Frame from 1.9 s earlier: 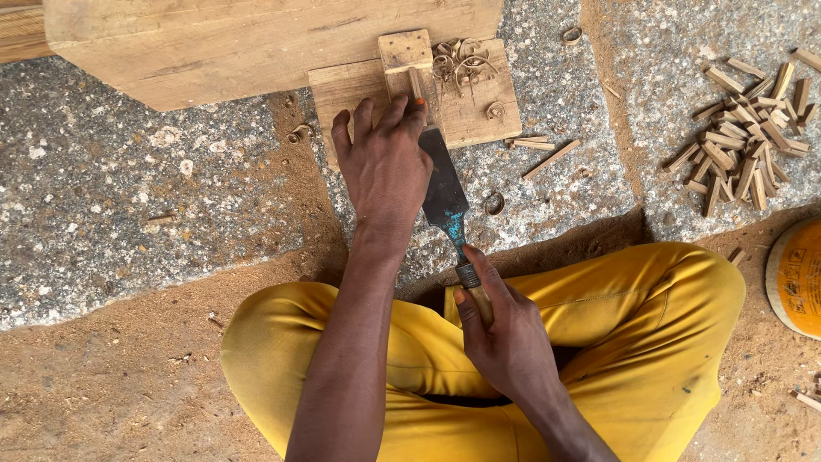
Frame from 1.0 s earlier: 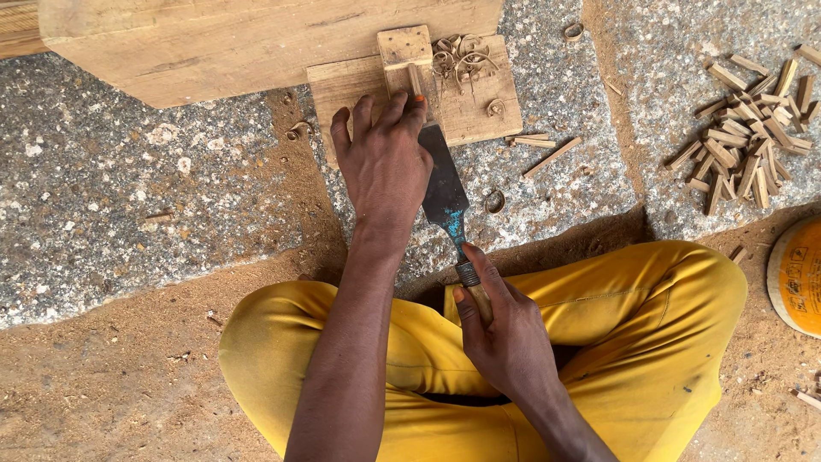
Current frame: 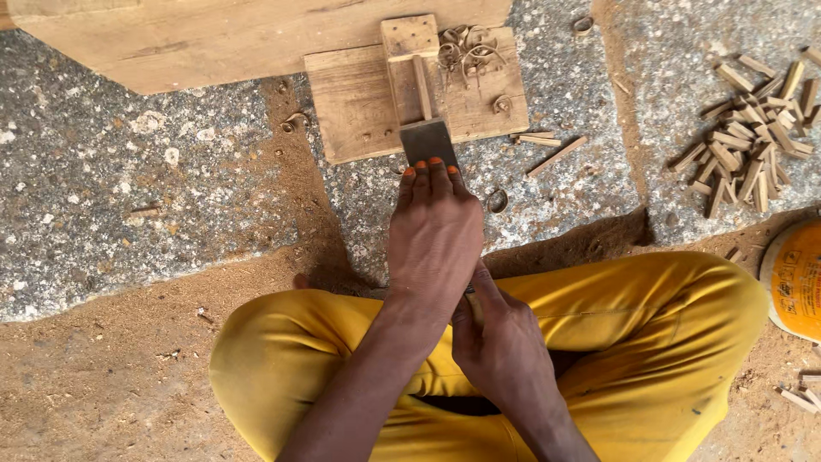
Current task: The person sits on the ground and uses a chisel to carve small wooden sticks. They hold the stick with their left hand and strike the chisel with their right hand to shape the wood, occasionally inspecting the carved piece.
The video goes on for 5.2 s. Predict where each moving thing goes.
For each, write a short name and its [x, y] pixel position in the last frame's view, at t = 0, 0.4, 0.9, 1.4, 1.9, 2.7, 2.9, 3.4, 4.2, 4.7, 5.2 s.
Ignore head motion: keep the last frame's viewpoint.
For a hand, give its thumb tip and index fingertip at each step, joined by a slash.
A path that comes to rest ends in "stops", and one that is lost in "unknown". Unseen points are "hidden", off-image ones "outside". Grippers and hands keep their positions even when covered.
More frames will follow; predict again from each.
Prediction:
wide chisel with blue neck and wooden handle: [449, 225] [446, 202] [430, 151] [476, 185] [504, 203] [473, 217] [463, 211] [448, 188] [460, 168] [485, 218] [463, 195]
left hand: [453, 200]/[444, 171] [443, 168]/[440, 162] [430, 129]/[437, 90] [396, 124]/[394, 88] [398, 159]/[403, 92] [416, 152]/[410, 61] [410, 153]/[415, 61] [440, 178]/[444, 128] [404, 152]/[405, 83] [399, 133]/[426, 80] [402, 137]/[412, 68]
right hand: [458, 305]/[467, 250] [448, 277]/[457, 232] [431, 217]/[434, 178] [473, 260]/[484, 213] [499, 267]/[516, 227] [474, 291]/[484, 240] [461, 280]/[474, 226] [453, 259]/[465, 203] [464, 244]/[469, 186] [482, 288]/[496, 242] [460, 262]/[472, 213]

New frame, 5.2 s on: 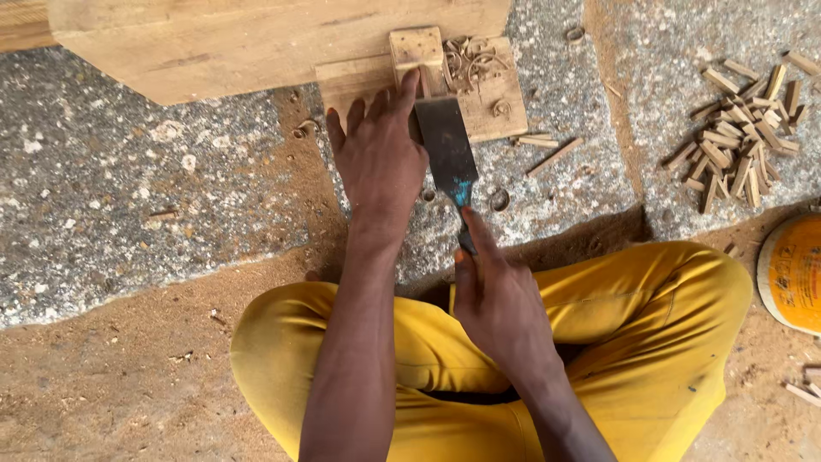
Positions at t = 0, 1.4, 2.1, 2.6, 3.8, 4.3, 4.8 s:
wide chisel with blue neck and wooden handle: [460, 191] [526, 203] [497, 223] [476, 224] [478, 215] [460, 218] [432, 168]
left hand: [400, 139]/[409, 73] [421, 141]/[440, 108] [411, 136]/[445, 93] [417, 148]/[442, 80] [416, 139]/[436, 85] [515, 202]/[563, 159] [490, 139]/[528, 106]
right hand: [459, 256]/[469, 209] [519, 267]/[528, 230] [500, 287]/[510, 249] [486, 292]/[491, 248] [491, 271]/[493, 231] [474, 286]/[481, 250] [440, 223]/[441, 190]

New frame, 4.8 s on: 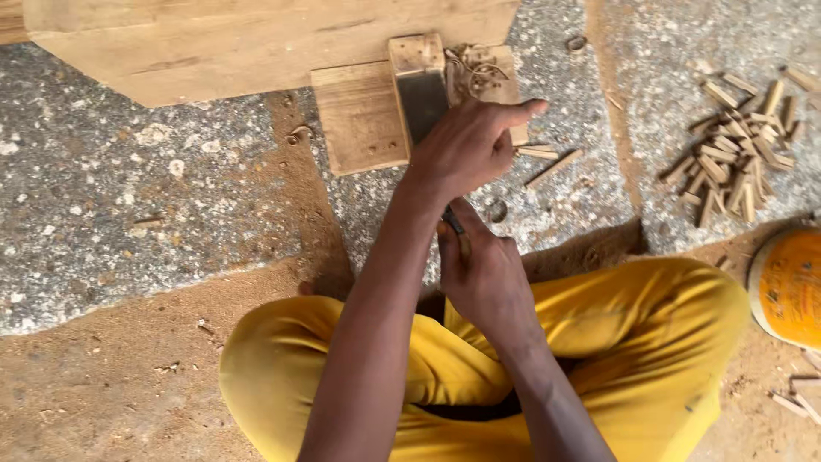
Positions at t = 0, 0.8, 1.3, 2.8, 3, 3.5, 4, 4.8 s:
wide chisel with blue neck and wooden handle: [440, 171] [535, 219] [501, 225] [457, 164] [450, 159] [542, 205] [526, 208] [481, 225]
thin carved wooden stick: [436, 97] [436, 97] [436, 97] hidden hidden hidden [437, 76] [438, 79]
left hand: [500, 142]/[543, 108] [410, 74]/[425, 36] [347, 79]/[344, 44] [417, 140]/[433, 103] [415, 129]/[433, 86] [431, 118]/[442, 90] [432, 130]/[446, 96] [419, 143]/[437, 62]
right hand: [446, 231]/[449, 196] [523, 295]/[540, 246] [502, 298]/[514, 253] [455, 235]/[467, 181] [444, 230]/[456, 176] [527, 275]/[541, 239] [515, 275]/[529, 238] [485, 300]/[496, 252]

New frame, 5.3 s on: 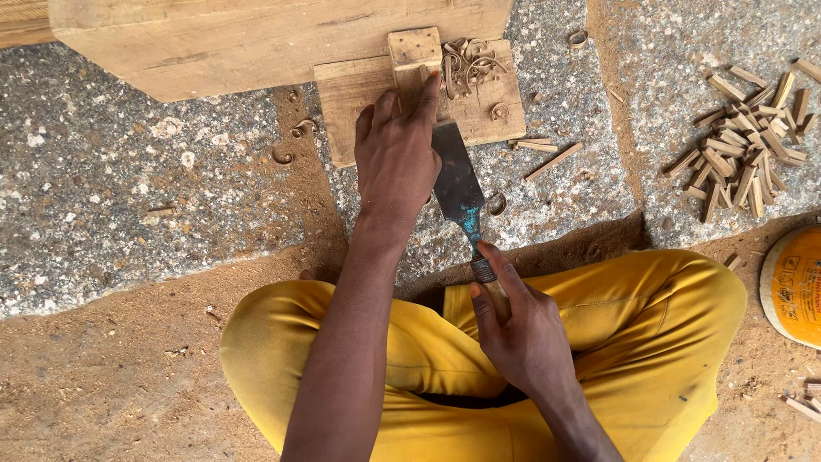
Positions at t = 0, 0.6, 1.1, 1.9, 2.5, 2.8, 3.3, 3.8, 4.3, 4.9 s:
wide chisel with blue neck and wooden handle: [470, 219] [463, 212] [455, 173] [501, 172] [509, 186] [493, 170] [484, 155] [520, 201] [478, 216] [464, 217]
left hand: [414, 143]/[430, 76] [443, 169]/[456, 131] [443, 143]/[450, 112] [429, 126]/[423, 97] [426, 131]/[437, 107] [424, 128]/[437, 100] [410, 136]/[421, 94] [408, 129]/[423, 96] [413, 135]/[423, 93] [420, 139]/[427, 98]
right hand: [473, 291]/[484, 241] [473, 279]/[480, 229] [460, 236]/[464, 186] [499, 239]/[511, 199] [504, 251]/[519, 213] [495, 238]/[506, 196] [489, 224]/[498, 181] [516, 267]/[528, 231] [480, 286]/[491, 241] [467, 285]/[477, 241]

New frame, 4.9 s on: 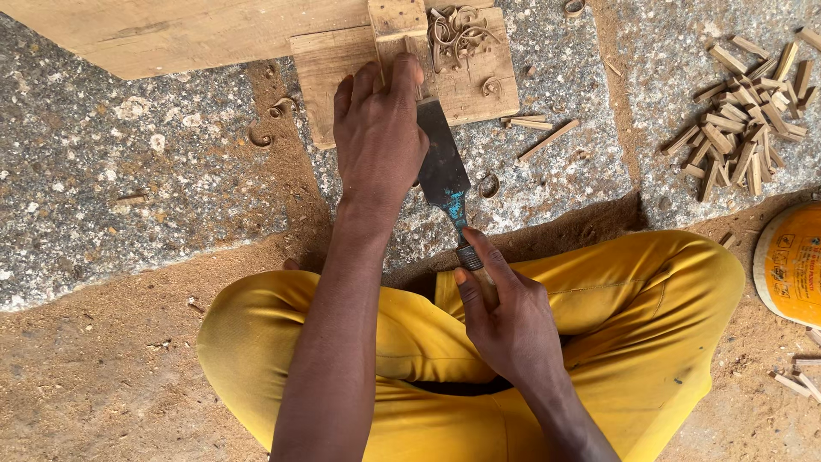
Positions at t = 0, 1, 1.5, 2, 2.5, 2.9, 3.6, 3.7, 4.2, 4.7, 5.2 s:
wide chisel with blue neck and wooden handle: [454, 204] [449, 199] [443, 175] [432, 138] [492, 183] [470, 198] [451, 184] [447, 179] [436, 131] [493, 190] [436, 167]
thin carved wooden stick: [414, 69] [416, 60] [418, 56] [414, 64] [412, 73] [415, 64] [405, 63] [405, 63] [383, 60] [358, 57] [330, 53]
left hand: [405, 120]/[412, 74] [397, 110]/[413, 75] [445, 156]/[455, 136] [436, 128]/[433, 95] [402, 113]/[412, 66] [397, 117]/[411, 71] [404, 157]/[428, 124] [405, 139]/[429, 109] [404, 113]/[416, 63] [405, 110]/[422, 89] [328, 54]/[308, 17]
right hand: [458, 277]/[468, 229] [455, 269]/[463, 223] [446, 252]/[452, 239] [440, 208]/[440, 164] [488, 252]/[502, 213] [470, 270]/[479, 225] [446, 248]/[455, 197] [445, 248]/[454, 200] [435, 200]/[441, 154] [487, 250]/[501, 214] [459, 234]/[458, 192]

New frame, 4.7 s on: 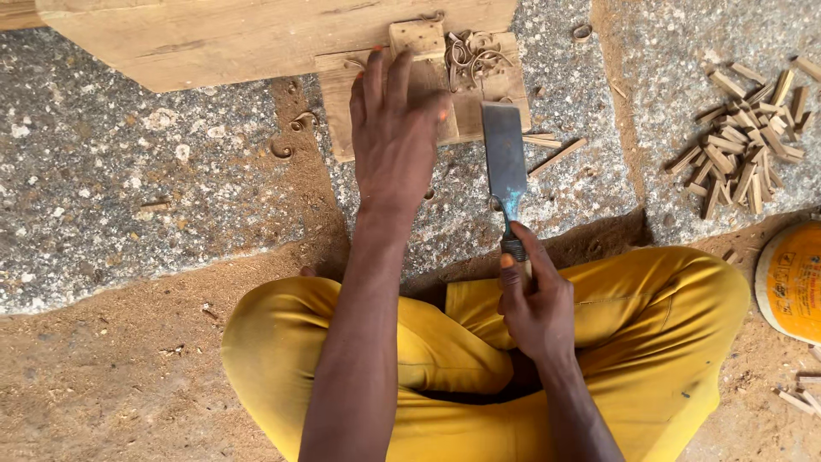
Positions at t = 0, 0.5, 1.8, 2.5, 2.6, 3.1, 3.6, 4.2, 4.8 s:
wide chisel with blue neck and wooden handle: [509, 203] [455, 181] [518, 223] [575, 222] [671, 209] [753, 205] [791, 208] outside [814, 263]
thin carved wooden stick: [385, 79] [360, 76] [407, 92] [449, 113] [465, 124] [525, 149] [557, 163] stops
left hand: [425, 127]/[442, 108] [358, 76]/[342, 44] [411, 90]/[393, 56] [453, 114]/[441, 78] [471, 120]/[460, 84] [510, 166]/[531, 133] [507, 144]/[515, 128] [582, 214]/[582, 209] [674, 169]/[667, 162]
right hand: [504, 261]/[517, 227] [477, 245]/[476, 205] [533, 285]/[529, 233] [573, 275]/[545, 245] [640, 270]/[618, 233] [727, 252]/[701, 224] [784, 255]/[734, 233] [783, 307]/[755, 279] [769, 299]/[747, 269]

